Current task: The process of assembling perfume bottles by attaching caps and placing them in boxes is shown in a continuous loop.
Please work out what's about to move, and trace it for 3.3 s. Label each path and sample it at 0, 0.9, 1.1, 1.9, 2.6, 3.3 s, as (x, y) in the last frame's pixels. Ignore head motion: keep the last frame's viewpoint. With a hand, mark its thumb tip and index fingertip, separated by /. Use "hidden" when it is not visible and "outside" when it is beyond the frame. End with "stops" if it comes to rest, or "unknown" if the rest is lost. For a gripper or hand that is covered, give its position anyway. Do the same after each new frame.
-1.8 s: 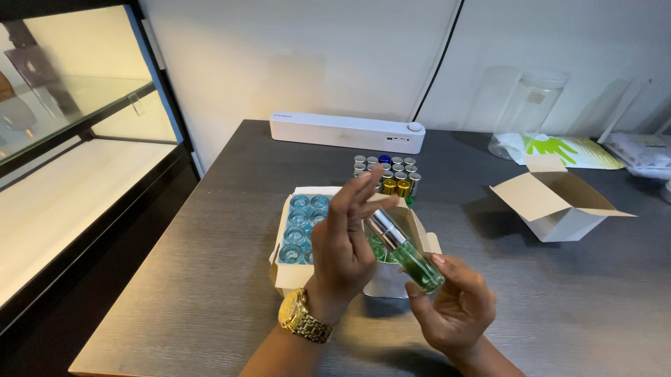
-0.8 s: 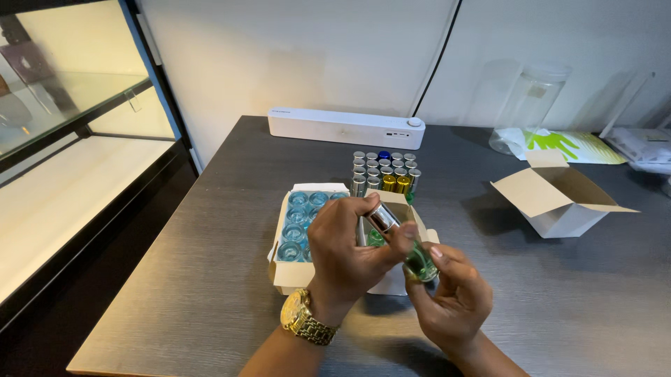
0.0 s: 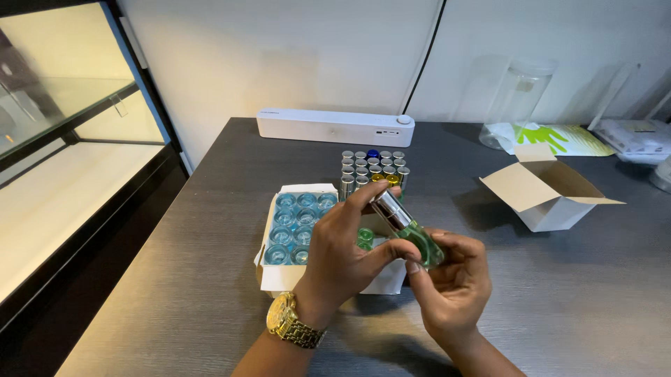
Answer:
green glass perfume bottle: (419, 241) (400, 252) (395, 254) (412, 241) (400, 259) (411, 245)
shiny silver bottle cap: (390, 208) (369, 219) (354, 222) (384, 204) (364, 219) (388, 207)
left hand: (420, 252)/(385, 185) (410, 236)/(358, 199) (372, 217)/(349, 212) (430, 281)/(372, 170) (396, 223)/(356, 204) (444, 284)/(383, 176)
right hand: (412, 263)/(439, 241) (399, 276)/(428, 256) (394, 277)/(422, 256) (407, 267)/(437, 242) (395, 281)/(422, 254) (411, 263)/(438, 252)

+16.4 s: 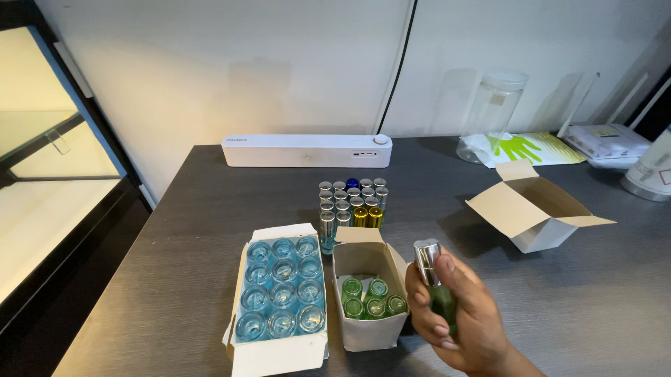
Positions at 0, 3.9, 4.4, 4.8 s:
green glass perfume bottle: (441, 303) (434, 259) (432, 223) (379, 230)
shiny silver bottle cap: (428, 260) (425, 215) (418, 149) (350, 155)
right hand: (439, 259)/(427, 272) (431, 249)/(428, 216) (445, 197)/(431, 154) (361, 260)/(378, 181)

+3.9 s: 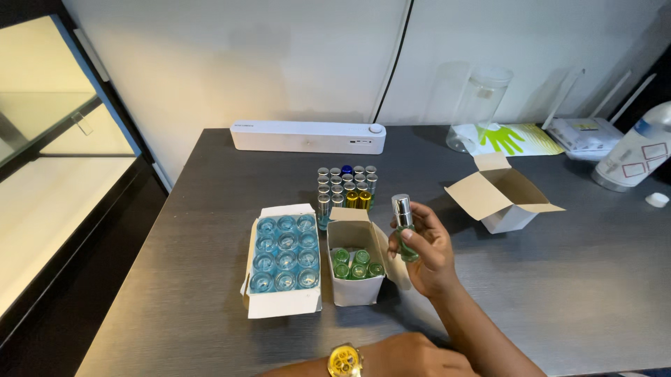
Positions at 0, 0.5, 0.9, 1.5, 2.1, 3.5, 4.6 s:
green glass perfume bottle: (407, 242) (390, 213) (351, 216) (356, 215) (360, 223) (380, 227) (370, 216)
shiny silver bottle cap: (402, 208) (383, 165) (336, 171) (341, 168) (338, 169) (314, 228) (293, 197)
left hand: outside (340, 163)/(325, 143) (346, 184)/(323, 155) (331, 169)/(319, 138) (356, 193)/(310, 130) (386, 232)/(370, 183) (338, 175)/(336, 174)
right hand: (404, 234)/(404, 209) (397, 197)/(393, 168) (342, 234)/(355, 186) (362, 227)/(366, 213) (371, 231)/(371, 220) (380, 258)/(397, 228) (361, 231)/(373, 213)

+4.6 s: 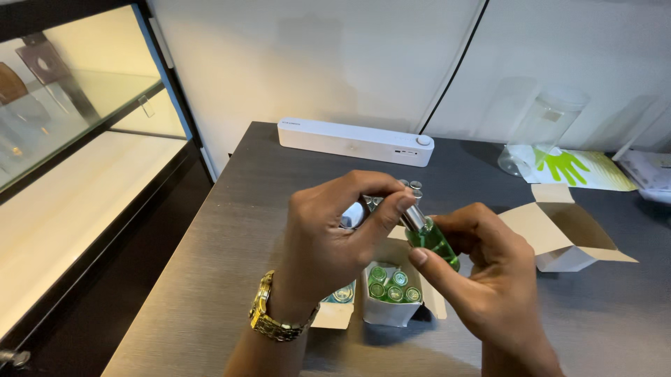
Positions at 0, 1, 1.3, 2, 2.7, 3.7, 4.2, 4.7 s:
green glass perfume bottle: (432, 243) (441, 232) (456, 241) (436, 243) (421, 245) (420, 251) (389, 231) (378, 212)
shiny silver bottle cap: (353, 215) (361, 215) (366, 224) (356, 206) (363, 212) (368, 214) (340, 195) (344, 180)
left hand: (408, 198)/(404, 195) (405, 204)/(414, 177) (414, 214)/(421, 187) (406, 185)/(393, 196) (406, 187)/(429, 194) (414, 197)/(425, 210) (382, 169)/(395, 183) (382, 157)/(394, 171)
right hand: (414, 252)/(430, 234) (432, 245)/(442, 217) (429, 257)/(465, 223) (410, 253)/(451, 229) (432, 246)/(426, 227) (396, 277)/(410, 279) (371, 287)/(417, 270) (394, 240)/(405, 239)

